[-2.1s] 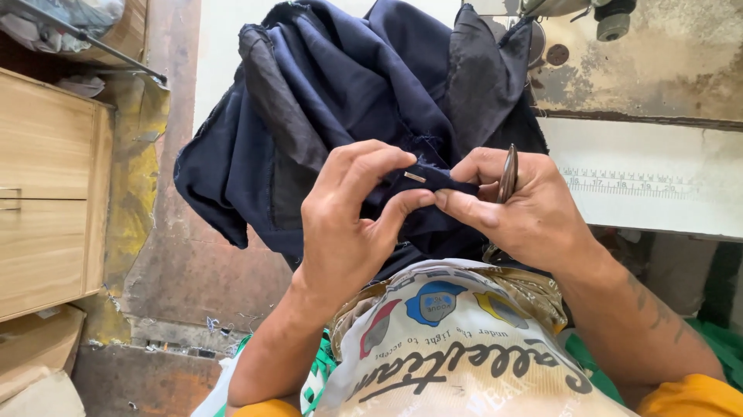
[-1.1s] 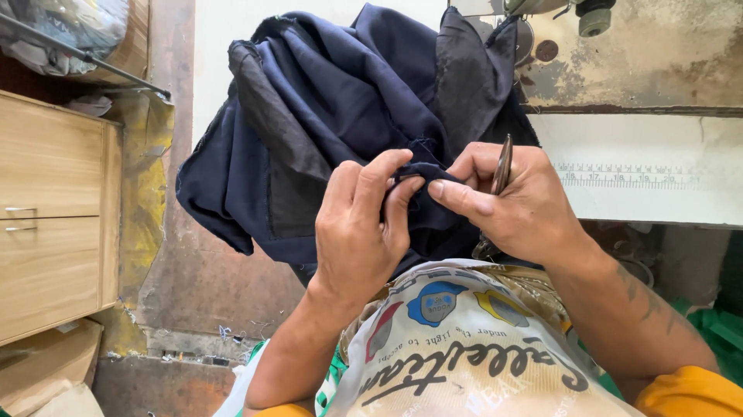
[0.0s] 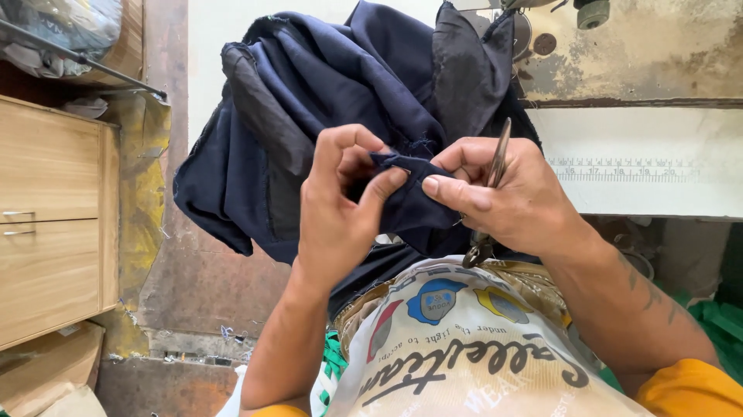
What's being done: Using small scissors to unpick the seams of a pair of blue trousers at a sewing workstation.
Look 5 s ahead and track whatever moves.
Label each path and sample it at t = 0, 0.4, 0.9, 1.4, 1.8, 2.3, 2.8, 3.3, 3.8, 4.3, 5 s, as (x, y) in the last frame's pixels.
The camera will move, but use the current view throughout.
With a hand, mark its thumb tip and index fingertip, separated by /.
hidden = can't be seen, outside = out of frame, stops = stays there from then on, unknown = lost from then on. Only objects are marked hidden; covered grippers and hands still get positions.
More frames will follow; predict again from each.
navy blue trousers: (342, 116) (345, 133) (351, 126) (345, 112) (344, 113) (342, 130) (334, 119) (322, 119) (326, 137) stops
metal scissors: (495, 180) (498, 178) (478, 185) (495, 174) (506, 190) (462, 207) (535, 165) (494, 177) (491, 179) (499, 163) (494, 161)
left hand: (399, 171)/(382, 157) (402, 184)/(402, 179) (392, 177)/(398, 185) (415, 185)/(386, 136) (401, 171)/(385, 132) (403, 166)/(411, 155) (415, 145)/(432, 134) (420, 132)/(424, 123) (435, 169)/(404, 172) (414, 176)/(409, 175) (413, 155)/(396, 181)
right hand: (424, 185)/(430, 187) (421, 186)/(425, 188) (424, 189)/(431, 190) (428, 176)/(435, 192) (426, 189)/(437, 177) (419, 187)/(423, 184) (463, 160)/(457, 143) (435, 165)/(452, 183) (443, 149)/(453, 170) (437, 152)/(449, 165) (432, 145)/(446, 159)

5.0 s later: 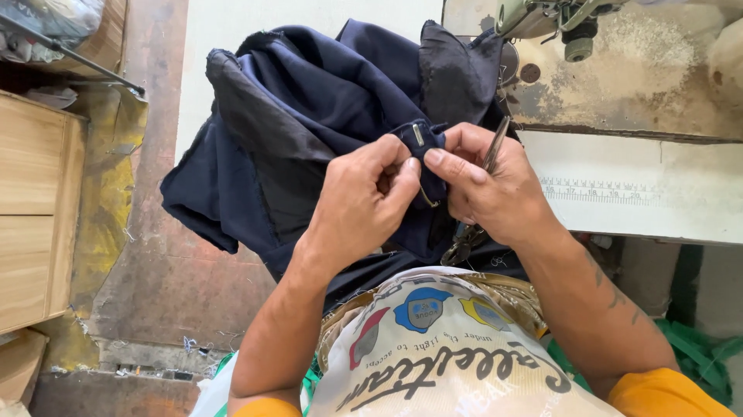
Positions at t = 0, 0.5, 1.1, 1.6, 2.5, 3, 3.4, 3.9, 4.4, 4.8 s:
navy blue trousers: (331, 141) (327, 141) (322, 130) (322, 132) (338, 125) (338, 126) (345, 125) (337, 121) (320, 131) (324, 131)
metal scissors: (488, 171) (475, 170) (492, 162) (496, 163) (658, 225) (672, 232) (656, 222) (536, 143) (530, 165) (512, 165)
left hand: (414, 161)/(396, 184) (404, 156)/(396, 181) (405, 155)/(403, 156) (416, 175)/(406, 174) (441, 164)/(432, 161) (444, 156)/(436, 156) (447, 145)/(438, 151) (450, 133)/(437, 141) (427, 129)/(432, 105) (437, 134)/(451, 128)
right hand: (430, 153)/(443, 167) (418, 153)/(435, 173) (432, 148)/(440, 168) (429, 154)/(443, 173) (461, 184)/(519, 194) (461, 171)/(519, 191) (460, 157)/(513, 181) (462, 168)/(486, 159) (446, 168)/(475, 143) (444, 163)/(457, 157)

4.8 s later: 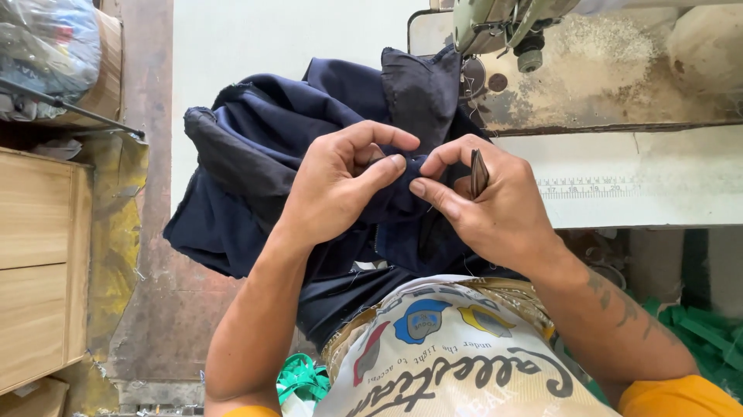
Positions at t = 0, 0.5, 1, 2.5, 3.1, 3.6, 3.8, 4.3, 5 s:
navy blue trousers: (296, 168) (289, 174) (306, 171) (321, 168) (322, 169) (335, 161) (332, 158) (339, 153) (345, 144)
metal scissors: (478, 180) (449, 210) (501, 182) (496, 179) (513, 191) (499, 178) (498, 180) (656, 262) (646, 263)
left hand: (402, 159)/(416, 152) (377, 141)/(395, 134) (425, 155)/(432, 130) (417, 184)/(413, 191) (426, 172)/(426, 181) (454, 164)/(454, 171) (458, 166)/(457, 171) (464, 163)/(463, 169) (470, 161)/(469, 170)
right hand: (414, 184)/(426, 178) (441, 191)/(440, 185) (453, 179)/(445, 177) (437, 179)/(450, 191) (496, 151)/(479, 150) (484, 194)/(526, 194) (486, 199)/(531, 200) (480, 190)/(526, 198) (479, 192)/(525, 202)

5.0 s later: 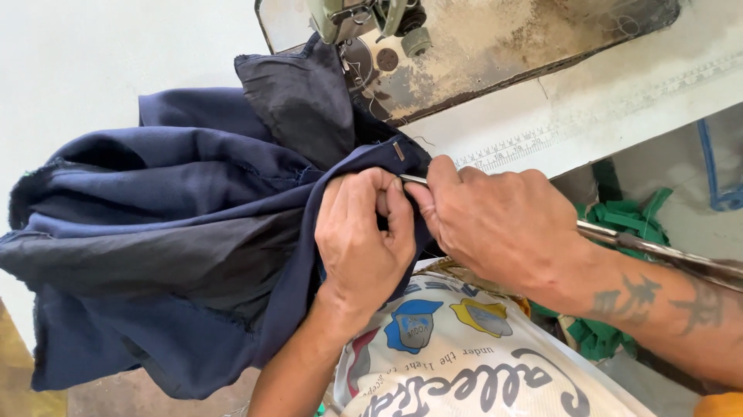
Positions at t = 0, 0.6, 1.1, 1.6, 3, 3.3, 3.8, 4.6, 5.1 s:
navy blue trousers: (226, 218) (235, 226) (233, 237) (244, 224) (240, 225) (241, 229) (234, 242) (252, 233) (247, 231)
metal scissors: (598, 233) (447, 169) (442, 164) (430, 183) (476, 159) (453, 161) (470, 169) (444, 190) (502, 186)
left hand: (390, 183)/(392, 193) (374, 191)/(372, 202) (359, 193)/(364, 194) (382, 185)/(383, 194) (376, 172)/(376, 184) (355, 178)/(360, 182) (376, 188)/(356, 198) (354, 187)/(363, 211) (354, 166)/(364, 187)
right hand: (410, 200)/(460, 195) (387, 180)/(412, 190) (399, 159)/(386, 169) (416, 197)/(448, 193) (396, 167)/(407, 167) (377, 161)/(386, 177) (380, 168)/(378, 181) (368, 173)/(365, 188) (465, 121)/(427, 136)

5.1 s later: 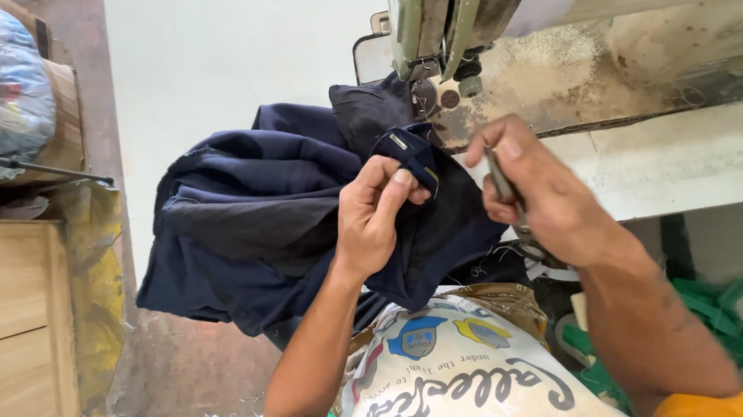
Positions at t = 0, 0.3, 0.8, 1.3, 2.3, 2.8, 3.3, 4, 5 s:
metal scissors: (511, 199) (452, 168) (611, 200) (614, 180) (642, 118) stops
left hand: (402, 173)/(407, 192) (409, 171)/(408, 187) (417, 173)/(416, 182) (423, 173)/(421, 182) (414, 155)/(413, 176) (403, 157)/(404, 174) (399, 160)/(398, 175) (397, 165)/(385, 121) (407, 183)/(415, 166)
right hand: (494, 149)/(464, 159) (452, 184)/(478, 189) (442, 189)/(481, 174) (478, 172)/(484, 178) (454, 148)/(455, 143) (421, 160)/(419, 158) (420, 155)/(425, 155) (417, 161)/(421, 157) (417, 175)/(419, 173)

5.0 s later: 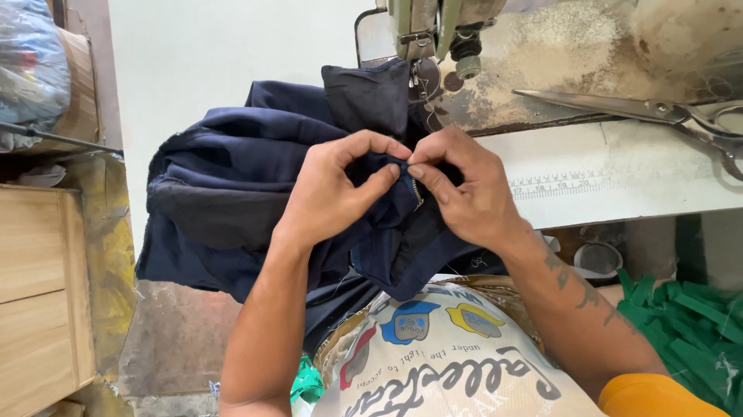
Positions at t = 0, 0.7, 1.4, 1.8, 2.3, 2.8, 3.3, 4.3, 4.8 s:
navy blue trousers: (290, 185) (291, 191) (296, 191) (321, 234) (316, 259) (310, 258) (298, 227) (274, 192) (253, 180)
metal scissors: (652, 110) (652, 110) (482, 206) (447, 155) (402, 147) (380, 148) (379, 148) (383, 142) (439, 142)
left hand: (398, 169)/(406, 151) (403, 182)/(408, 156) (408, 197)/(422, 178) (338, 178)/(328, 147) (305, 179)/(320, 190) (336, 183)/(323, 188) (332, 166)/(319, 162) (377, 182)/(357, 179) (358, 196)/(333, 178)
right hand: (410, 161)/(412, 159) (509, 115)/(525, 94) (446, 225)/(451, 183) (387, 176)/(407, 188) (341, 157)/(371, 167) (336, 157)/(356, 171) (341, 156)/(356, 167) (380, 160)/(391, 166) (432, 149)/(436, 118)

